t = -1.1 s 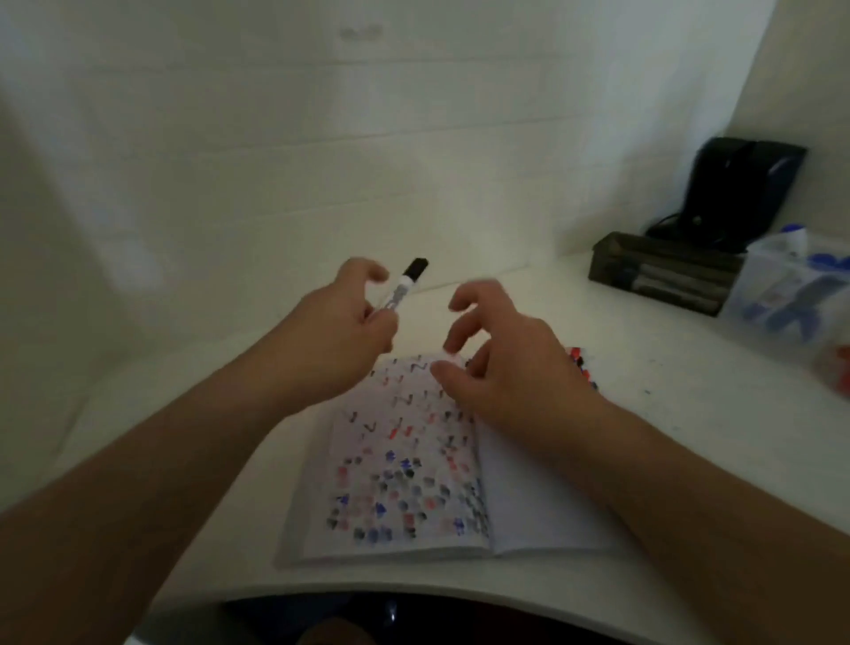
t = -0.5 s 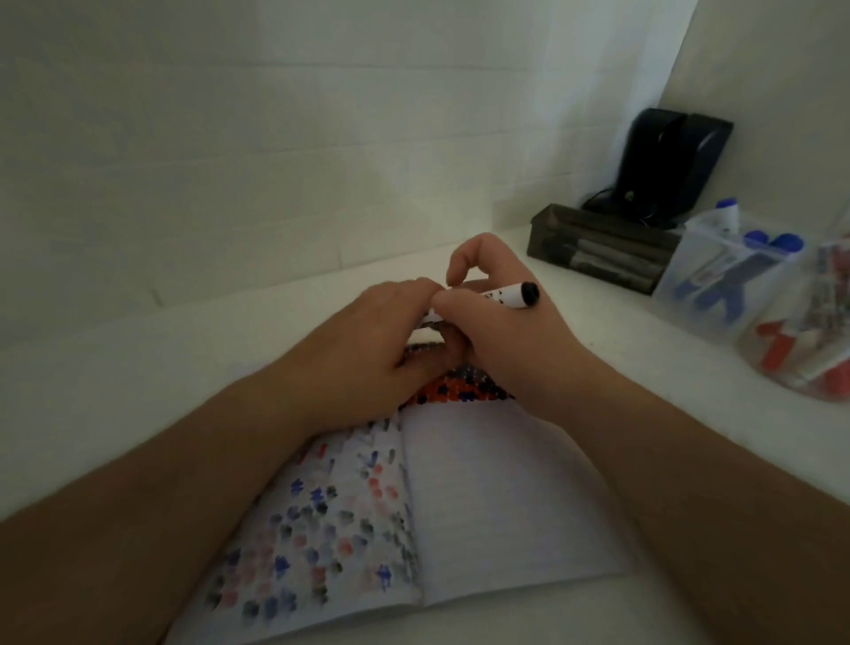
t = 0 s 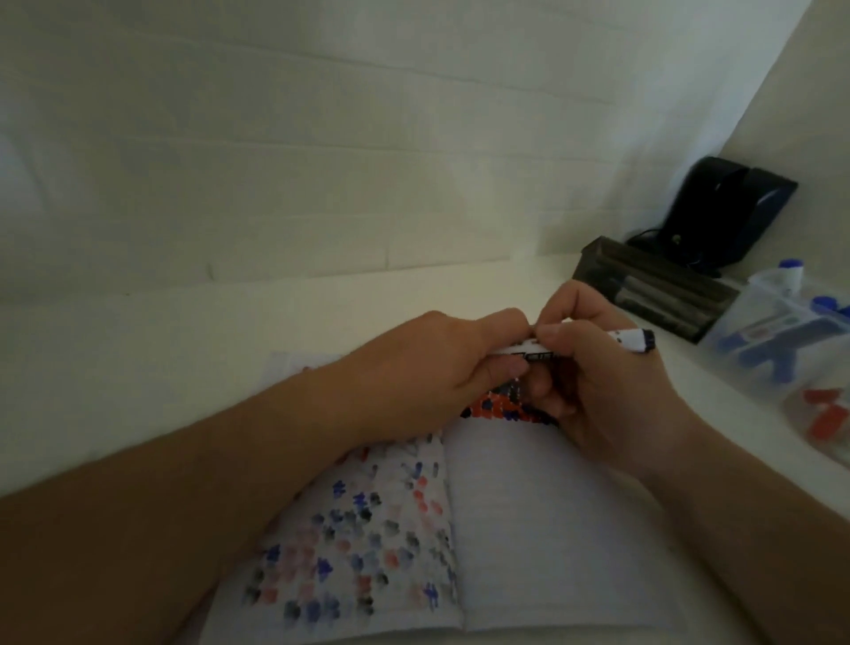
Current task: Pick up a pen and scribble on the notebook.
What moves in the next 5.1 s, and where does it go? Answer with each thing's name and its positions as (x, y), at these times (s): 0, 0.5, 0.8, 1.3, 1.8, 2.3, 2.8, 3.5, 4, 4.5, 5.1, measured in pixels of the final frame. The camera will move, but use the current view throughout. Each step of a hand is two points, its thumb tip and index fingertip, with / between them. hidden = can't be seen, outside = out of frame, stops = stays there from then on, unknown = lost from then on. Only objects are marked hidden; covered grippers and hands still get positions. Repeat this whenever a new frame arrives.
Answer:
white marker with black cap: (564, 344) (584, 374) (558, 390) (541, 396) (543, 400) (543, 397) (556, 390) (579, 364) (528, 352) (528, 367) (518, 377)
left hand: (526, 359)/(517, 363) (498, 484)/(472, 405) (499, 490)/(474, 411) (494, 494)/(473, 415) (498, 495)/(473, 416) (496, 494)/(476, 413) (498, 491)/(491, 404) (494, 419)/(515, 336) (458, 379)/(504, 328) (475, 382)/(508, 342) (473, 379)/(460, 380)
right hand: (538, 338)/(546, 345) (519, 383)/(527, 384) (496, 403)/(505, 405) (480, 408)/(498, 415) (481, 410)/(501, 419) (482, 409)/(500, 420) (491, 401)/(514, 414) (526, 365)/(533, 350) (530, 344)/(511, 338) (512, 372)/(495, 347) (486, 375)/(488, 363)

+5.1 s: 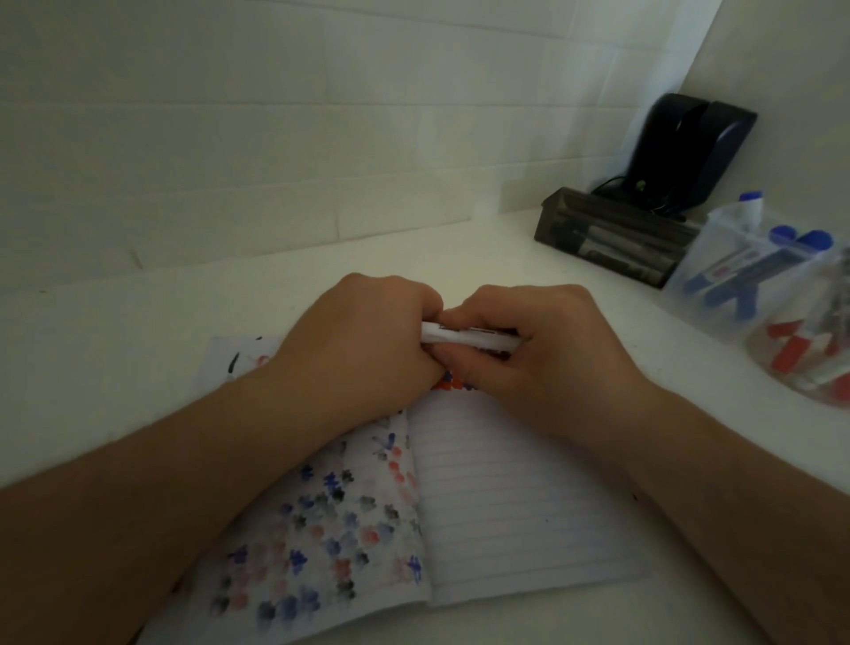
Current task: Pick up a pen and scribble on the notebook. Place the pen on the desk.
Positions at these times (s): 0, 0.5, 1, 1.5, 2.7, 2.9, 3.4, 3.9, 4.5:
white marker with black cap: (474, 338) (484, 345) (565, 205) (594, 219) hidden hidden hidden hidden hidden
left hand: (431, 345)/(412, 347) (472, 382)/(466, 345) (478, 385)/(477, 234) (476, 383)/(482, 264) (477, 387)/(484, 283) (476, 386)/(484, 283) (476, 393)/(485, 295) (456, 477)/(485, 337) (466, 426)/(424, 346)
right hand: (438, 339)/(440, 326) (464, 355)/(468, 354) (585, 215)/(566, 217) (605, 254)/(613, 225) (582, 274)/(581, 217) (628, 297)/(617, 260) (798, 378)/(762, 348) (476, 428)/(490, 344) (460, 415)/(486, 327)

